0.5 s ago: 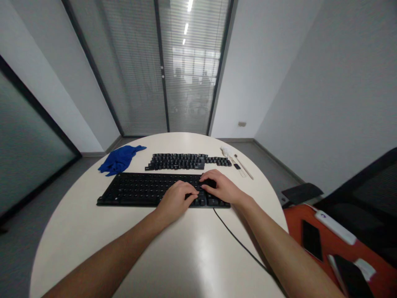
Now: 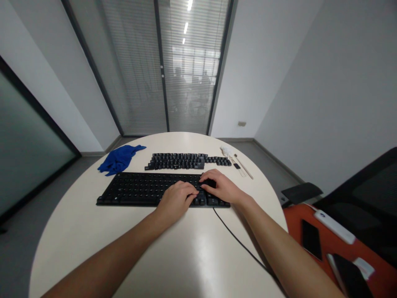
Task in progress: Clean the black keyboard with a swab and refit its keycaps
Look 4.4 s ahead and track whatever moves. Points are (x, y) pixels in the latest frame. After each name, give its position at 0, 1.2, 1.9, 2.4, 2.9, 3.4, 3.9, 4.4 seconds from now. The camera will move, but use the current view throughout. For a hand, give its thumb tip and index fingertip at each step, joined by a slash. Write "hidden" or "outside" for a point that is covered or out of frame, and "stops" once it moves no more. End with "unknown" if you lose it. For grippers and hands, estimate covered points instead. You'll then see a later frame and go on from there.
black keyboard: (164, 190) (164, 190) (164, 190) (164, 190) (164, 190) (164, 188) (187, 192) (185, 191)
left hand: (195, 194)/(198, 196) (195, 205)/(198, 200) (192, 205)/(196, 200) (193, 205)/(198, 200) (192, 205)/(198, 201) (179, 187)/(181, 184) (181, 196)/(183, 187) (187, 206)/(193, 183)
right hand: (203, 186)/(200, 183) (200, 191)/(198, 180) (200, 192)/(197, 175) (198, 193)/(196, 175) (198, 193)/(196, 175) (190, 205)/(184, 196) (215, 209)/(209, 202) (202, 170)/(201, 165)

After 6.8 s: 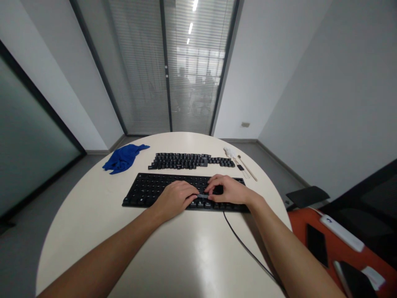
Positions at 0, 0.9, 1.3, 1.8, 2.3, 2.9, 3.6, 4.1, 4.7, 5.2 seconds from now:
black keycap: hidden hidden hidden hidden hidden (195, 168) (195, 168) (194, 167) (194, 183) (193, 193)
left hand: (196, 196)/(198, 196) (195, 198)/(200, 198) (195, 198)/(200, 199) (196, 199)/(199, 200) (197, 207)/(199, 201) (194, 212)/(199, 204) (192, 210)/(198, 200) (184, 206)/(191, 187) (184, 194)/(190, 185) (185, 193)/(191, 186)
right hand: (210, 198)/(205, 194) (209, 200)/(205, 197) (209, 200)/(206, 195) (207, 199)/(205, 197) (207, 199)/(205, 194) (208, 199)/(201, 182) (202, 175)/(201, 173) (193, 169)/(194, 165) (195, 185)/(193, 183) (193, 195)/(192, 195)

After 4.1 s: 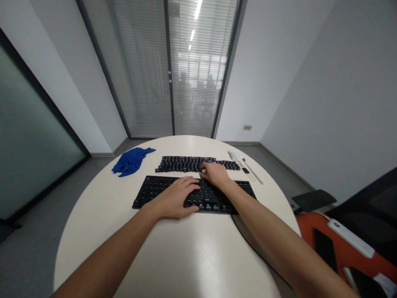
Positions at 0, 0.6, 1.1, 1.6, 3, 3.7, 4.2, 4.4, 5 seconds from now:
black keyboard: (196, 195) (196, 195) (196, 195) (196, 195) (196, 195) (199, 195) (208, 193) stops
black keycap: (203, 171) (204, 186) (204, 196) (203, 199) (204, 200) hidden hidden hidden hidden
left hand: (196, 208)/(202, 190) (196, 197)/(201, 188) (196, 196)/(201, 189) (196, 196)/(200, 190) (203, 198)/(195, 179) (197, 194)/(196, 180) (200, 210)/(197, 183) stops
right hand: (202, 173)/(202, 168) (205, 188)/(203, 186) (204, 198)/(202, 198) (204, 200)/(202, 199) (204, 200)/(201, 179) (202, 200)/(202, 179) (210, 186)/(209, 179) (203, 173)/(202, 170) (199, 172)/(200, 171)

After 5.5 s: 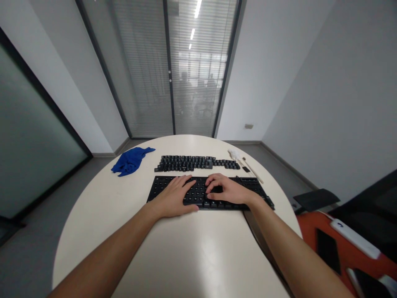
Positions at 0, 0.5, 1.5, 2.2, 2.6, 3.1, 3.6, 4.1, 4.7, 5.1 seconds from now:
black keycap: hidden hidden (192, 170) (192, 170) (196, 170) (196, 169) (197, 169) (200, 180) (204, 193) (206, 194)
right hand: (208, 198)/(208, 196) (209, 199)/(209, 195) (207, 197)/(206, 196) (208, 197)/(209, 197) (213, 197)/(212, 199) (214, 197)/(214, 198) (214, 197)/(213, 198) (212, 187)/(210, 188) stops

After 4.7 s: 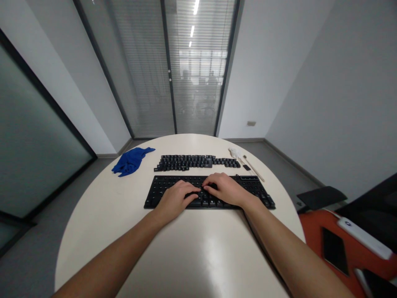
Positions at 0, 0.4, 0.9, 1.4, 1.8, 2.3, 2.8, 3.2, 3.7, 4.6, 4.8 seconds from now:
left hand: (197, 195)/(201, 192) (199, 197)/(203, 195) (199, 198)/(205, 196) (198, 198)/(200, 192) (198, 193)/(197, 189) stops
right hand: (205, 187)/(203, 188) (206, 187)/(203, 188) (206, 189)/(203, 188) (202, 190)/(201, 188) (202, 192)/(201, 180) stops

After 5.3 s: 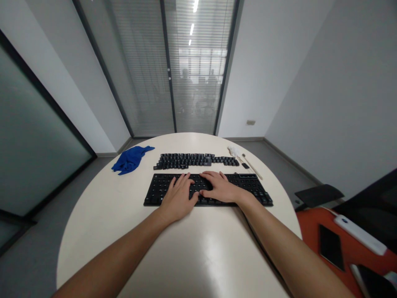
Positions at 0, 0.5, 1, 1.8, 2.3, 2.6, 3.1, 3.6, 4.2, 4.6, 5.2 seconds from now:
black keycap: hidden hidden (187, 167) (187, 167) (187, 167) (187, 166) (192, 165) (190, 184) (193, 190) (194, 191) (195, 193)

